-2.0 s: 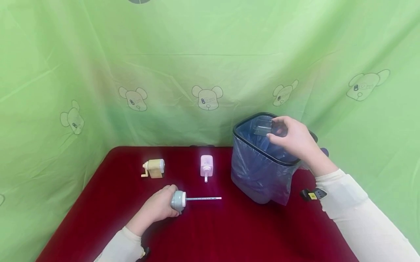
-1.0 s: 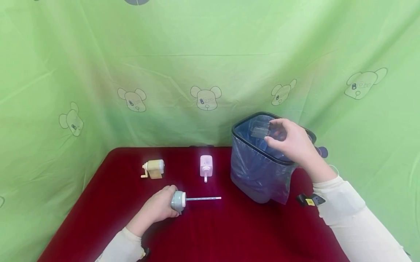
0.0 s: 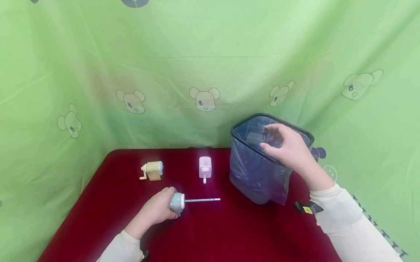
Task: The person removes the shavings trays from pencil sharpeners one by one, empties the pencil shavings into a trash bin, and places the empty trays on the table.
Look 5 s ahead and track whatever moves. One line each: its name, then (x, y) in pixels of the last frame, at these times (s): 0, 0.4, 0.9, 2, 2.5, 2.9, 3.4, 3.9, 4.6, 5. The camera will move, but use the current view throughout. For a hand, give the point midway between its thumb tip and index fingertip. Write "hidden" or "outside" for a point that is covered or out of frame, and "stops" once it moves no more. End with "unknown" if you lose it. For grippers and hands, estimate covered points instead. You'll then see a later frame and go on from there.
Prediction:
clear gray plastic shavings tray: (256, 136) (255, 138) (253, 141) (244, 147) (239, 152) (237, 155) (233, 161) (232, 165) (229, 172) (228, 174)
right hand: (269, 136) (267, 138) (266, 141) (258, 148) (253, 153) (250, 157) (246, 163) (245, 168) (242, 175) (241, 176)

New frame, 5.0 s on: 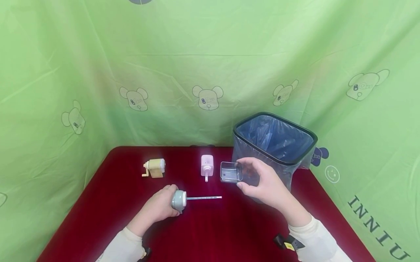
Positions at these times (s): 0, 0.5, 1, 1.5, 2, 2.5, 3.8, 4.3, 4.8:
clear gray plastic shavings tray: (231, 172) (228, 179) (228, 184) (228, 187) (227, 188) (227, 191) (224, 198) (222, 200) (221, 204)
right hand: (243, 175) (241, 181) (240, 186) (240, 189) (238, 191) (237, 192) (234, 200) (233, 202) (231, 205)

